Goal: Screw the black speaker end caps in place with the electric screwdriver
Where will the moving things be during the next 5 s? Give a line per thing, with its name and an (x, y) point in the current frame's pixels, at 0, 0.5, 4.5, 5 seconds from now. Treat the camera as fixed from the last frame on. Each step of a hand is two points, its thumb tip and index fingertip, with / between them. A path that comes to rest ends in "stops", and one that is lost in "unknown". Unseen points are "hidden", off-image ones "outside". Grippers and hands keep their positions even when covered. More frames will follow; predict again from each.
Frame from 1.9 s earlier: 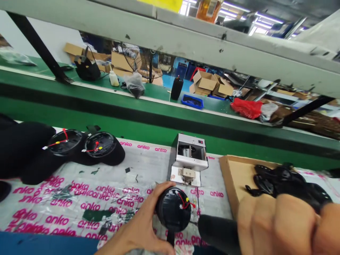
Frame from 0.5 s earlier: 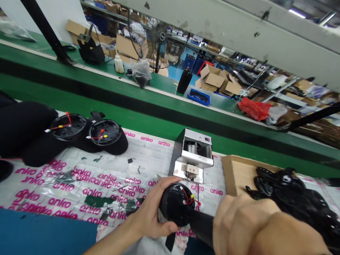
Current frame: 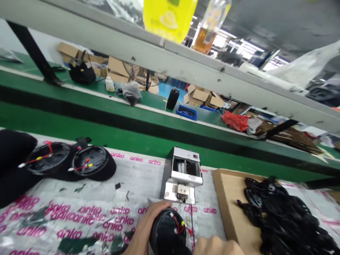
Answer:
black cylindrical speaker with wires: (168, 234) (167, 236) (151, 215) (141, 209)
black electric screwdriver: hidden outside hidden (210, 200)
left hand: (162, 226)/(168, 205) outside/(155, 215) (128, 213)/(157, 190) (120, 170)/(153, 174)

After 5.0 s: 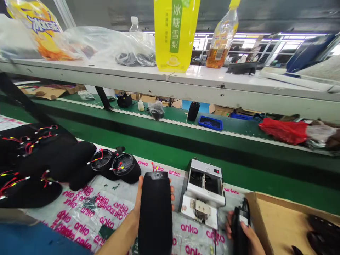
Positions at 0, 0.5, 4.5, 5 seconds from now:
black cylindrical speaker with wires: (156, 214) (168, 162) (154, 145) (154, 145)
black cylindrical speaker with wires: (126, 168) (126, 168) (126, 170) (136, 176)
left hand: (141, 175)/(168, 183) (164, 152)/(162, 148) (133, 178)/(120, 173) (139, 187)/(127, 174)

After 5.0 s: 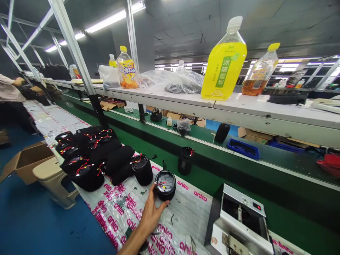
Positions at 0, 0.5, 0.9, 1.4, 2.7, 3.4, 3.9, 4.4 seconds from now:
black cylindrical speaker with wires: (165, 186) outside outside outside outside outside outside outside
left hand: (165, 200)/(154, 183) outside/(186, 244) outside/(192, 246) outside/(208, 246) (226, 252)/outside (227, 250)/outside (225, 250)/outside outside

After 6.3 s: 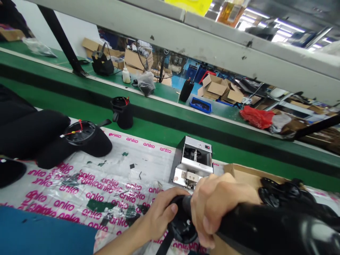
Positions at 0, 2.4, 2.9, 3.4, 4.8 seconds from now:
black cylindrical speaker with wires: (182, 220) (173, 213) (171, 215) (172, 217) (172, 214)
black electric screwdriver: hidden (238, 254) (256, 254) outside outside
left hand: (178, 205)/(193, 200) (180, 239)/(167, 190) outside/(165, 192) (181, 225)/(181, 226) (176, 237)/(169, 189)

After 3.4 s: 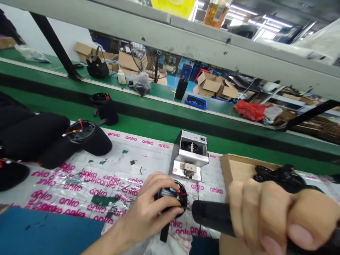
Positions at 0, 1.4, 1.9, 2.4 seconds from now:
black electric screwdriver: (266, 223) (222, 212) hidden hidden
left hand: (179, 205)/(179, 205) (177, 221)/(168, 178) (180, 228)/(167, 179) (180, 230)/(166, 179)
right hand: (330, 252)/(306, 254) (221, 230)/(216, 241) unknown

